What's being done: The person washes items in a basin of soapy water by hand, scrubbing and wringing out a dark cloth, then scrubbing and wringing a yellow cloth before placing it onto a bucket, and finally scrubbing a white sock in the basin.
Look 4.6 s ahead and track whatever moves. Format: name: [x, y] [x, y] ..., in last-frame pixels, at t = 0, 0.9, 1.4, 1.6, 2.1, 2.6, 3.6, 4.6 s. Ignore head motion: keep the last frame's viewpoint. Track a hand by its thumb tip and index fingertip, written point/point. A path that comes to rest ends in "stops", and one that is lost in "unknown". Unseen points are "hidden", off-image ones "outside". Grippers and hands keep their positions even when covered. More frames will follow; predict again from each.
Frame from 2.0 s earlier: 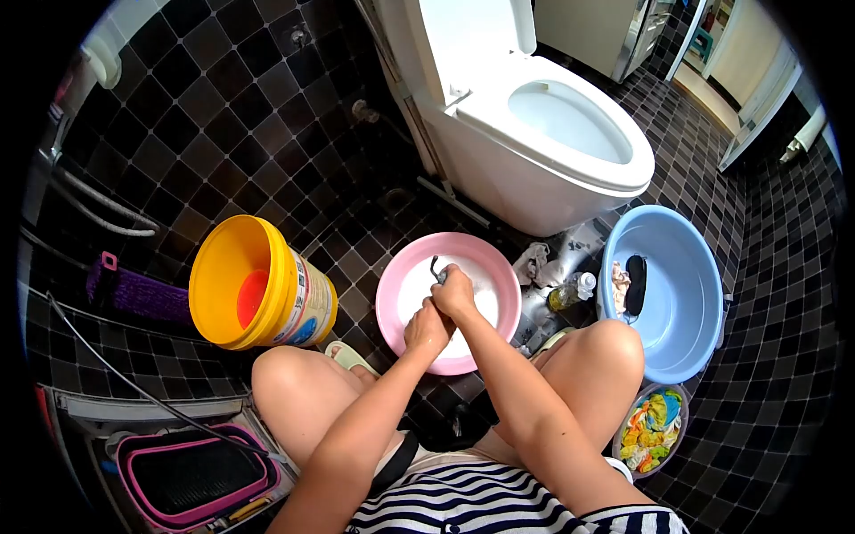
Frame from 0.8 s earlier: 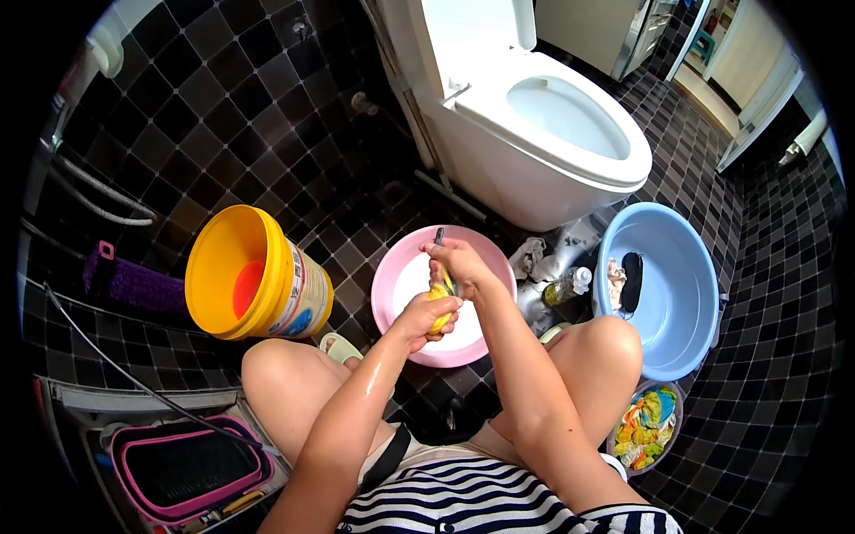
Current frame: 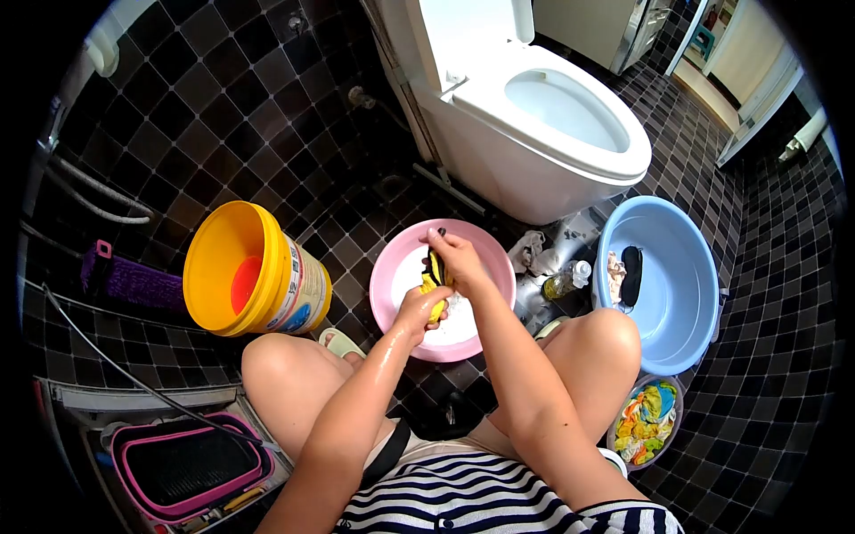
yellow cloth with black trim: [434, 280] [438, 285] [438, 302] [434, 303] [438, 288] [430, 276] [398, 261] [431, 260]
left hand: [451, 289]/[446, 295] [455, 296]/[450, 298] [459, 303]/[448, 307] [456, 311]/[444, 312] [447, 311]/[426, 298] [443, 282]/[424, 277] [359, 250]/[388, 236] [367, 249]/[364, 230]
right hand: [429, 233]/[423, 244] [433, 216]/[439, 246] [429, 248]/[434, 273] [431, 257]/[434, 278] [435, 257]/[446, 253] [441, 255]/[440, 249] [426, 282]/[422, 259] [492, 229]/[494, 225]

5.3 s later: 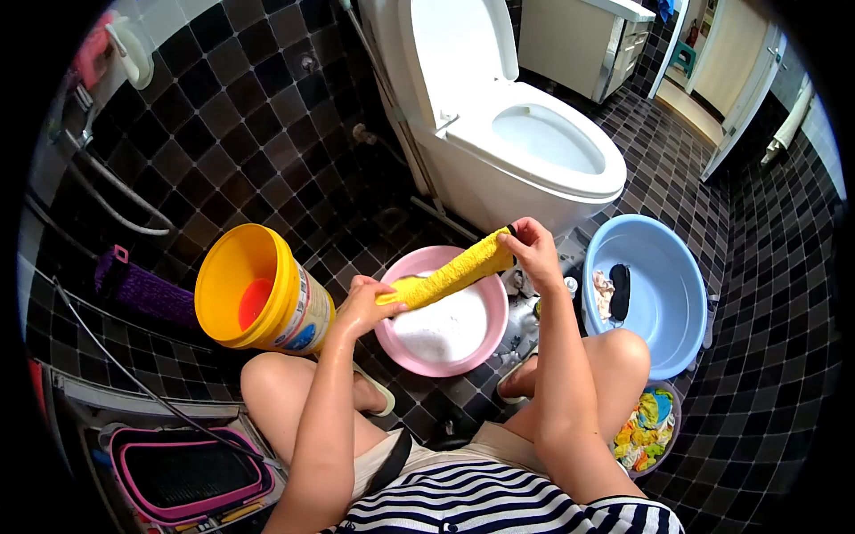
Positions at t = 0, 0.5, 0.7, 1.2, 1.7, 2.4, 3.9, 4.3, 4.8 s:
yellow cloth with black trim: [449, 275] [436, 284] [406, 281] [427, 259] [427, 268] [375, 262] [282, 243] [284, 256] [284, 256]
left hand: [402, 307]/[388, 290] [400, 276]/[414, 287] [392, 252]/[412, 263] [407, 263]/[407, 245] [406, 271]/[405, 248] [340, 250]/[342, 251] [298, 258]/[277, 238] [390, 269]/[388, 243] [438, 300]/[442, 281]
right hand: [500, 237]/[508, 234] [467, 240]/[481, 226] [404, 287]/[408, 269] [439, 255]/[442, 213] [435, 253]/[434, 236] [398, 255]/[403, 244] [424, 259]/[424, 262] [443, 262]/[443, 261] [521, 281]/[518, 275]

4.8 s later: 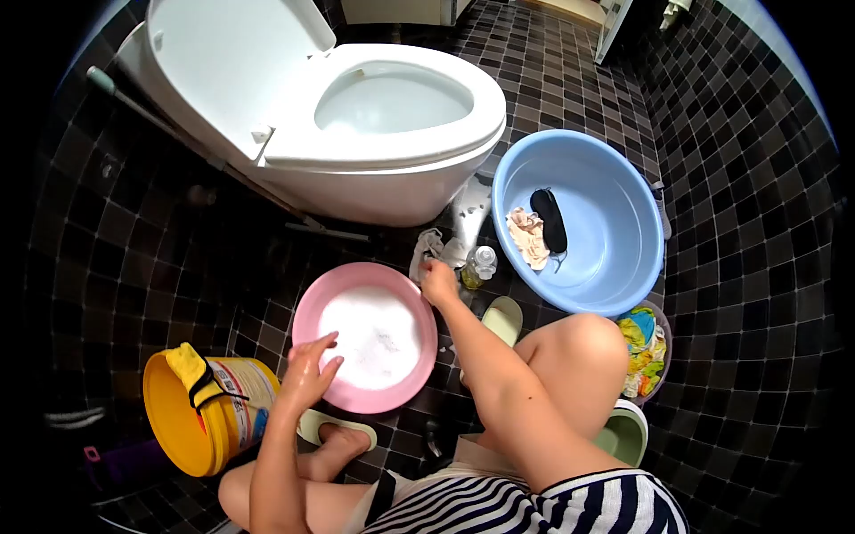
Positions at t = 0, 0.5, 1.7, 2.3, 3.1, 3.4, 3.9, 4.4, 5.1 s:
white sock with dark-striped cuff: [452, 252] [452, 255] [343, 314] [307, 338] [350, 308] [359, 317] [350, 317] [358, 317] [368, 322]
white sock with dark-striped cuff: [426, 250] [425, 258] [301, 342] [289, 349] [332, 323] stops
left hand: [339, 363]/[334, 337] [337, 360]/[334, 339] [298, 340]/[305, 328] [278, 349]/[310, 335] [332, 333]/[337, 334] [356, 335]/[347, 325] [346, 324]/[350, 326] [362, 333]/[360, 331] [365, 331]/[355, 324]
right hand: [430, 272]/[424, 265] [424, 285]/[424, 279] [334, 313]/[325, 297] [320, 421]/[290, 424] [337, 301]/[342, 304] [337, 300]/[340, 310] [349, 329]/[352, 318] [362, 326]/[360, 319] [368, 323]/[362, 301]

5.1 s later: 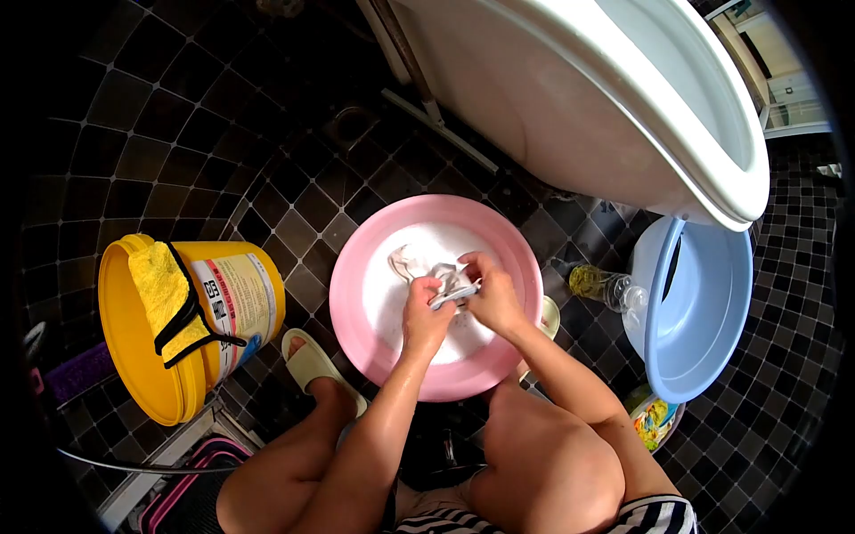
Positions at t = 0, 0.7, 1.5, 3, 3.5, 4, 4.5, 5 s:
white sock with dark-striped cuff: [454, 287] [456, 292] [453, 304] [443, 285] [420, 291] [436, 310] [424, 297] [427, 307]
left hand: [449, 301]/[439, 285] [450, 310]/[434, 271] [439, 312]/[452, 295] [392, 296]/[401, 290] [378, 298]/[385, 291] [412, 318]/[406, 314] [374, 295]/[387, 289] [396, 311]/[398, 306]
right hand: [463, 297]/[467, 264] [467, 302]/[463, 265] [457, 307]/[444, 286] [492, 254]/[487, 259] [454, 255]/[455, 245] [471, 298]/[468, 291] [477, 277]/[476, 275] [466, 295]/[466, 288]

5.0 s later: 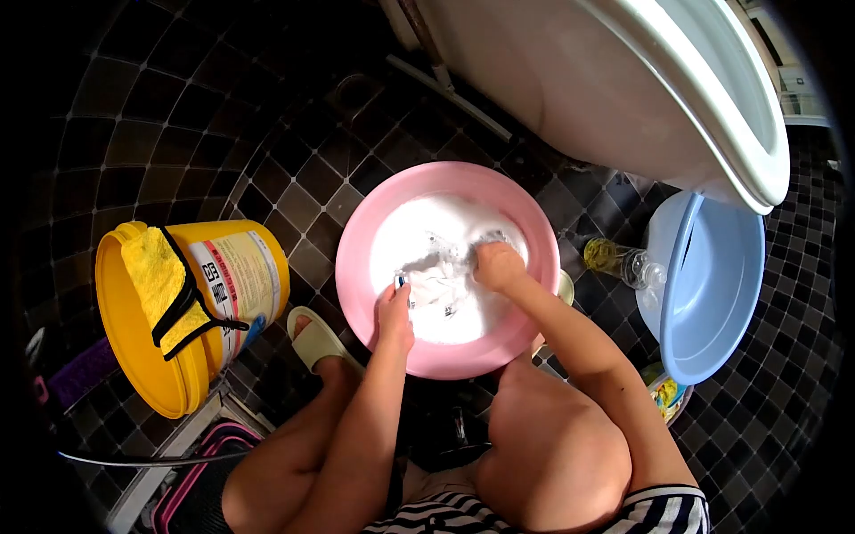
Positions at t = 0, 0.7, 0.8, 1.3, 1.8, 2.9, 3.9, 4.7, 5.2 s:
white sock with dark-striped cuff: [438, 280] [430, 291] [433, 272] [430, 256] [423, 321] [438, 284] [429, 264] [430, 285] [421, 257]
left hand: [405, 285]/[408, 280] [406, 260]/[429, 261] [392, 261]/[413, 258] [397, 274]/[408, 274] [406, 259]/[432, 261] [407, 259]/[432, 254] [382, 275]/[404, 267] [402, 246]/[428, 237] [391, 252]/[408, 248]
right hand: [479, 268]/[478, 261] [445, 282]/[450, 274] [461, 256]/[467, 251] [447, 271]/[455, 261] [415, 324]/[416, 316] [435, 246]/[446, 250] [466, 239]/[471, 228] [418, 249]/[419, 243] [451, 237]/[445, 234]

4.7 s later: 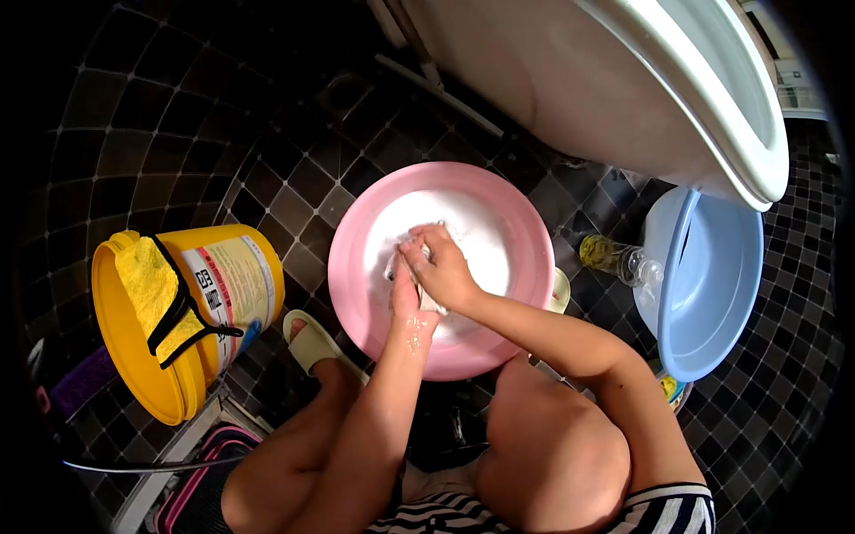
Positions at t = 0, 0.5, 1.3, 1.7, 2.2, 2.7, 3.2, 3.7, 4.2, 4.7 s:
white sock with dark-striped cuff: [422, 287] [414, 259] [407, 305] [416, 284] [419, 280] [422, 277] [402, 308] [415, 293] [425, 282] [410, 296]
left hand: [393, 248]/[420, 238] [384, 254]/[401, 249] [393, 262]/[419, 258] [391, 256]/[416, 262] [398, 265]/[428, 262] [389, 274]/[409, 267] [385, 262]/[412, 265] [393, 265]/[420, 263] [393, 278]/[408, 272] [385, 263]/[407, 261]
right hand: [409, 251]/[410, 245] [444, 237]/[437, 234] [410, 362]/[394, 349] [392, 329]/[407, 320] [398, 306]/[420, 303] [454, 287]/[449, 278] [394, 354]/[397, 342] [400, 304]/[420, 304] [457, 290]/[456, 283] [402, 358]/[396, 350]

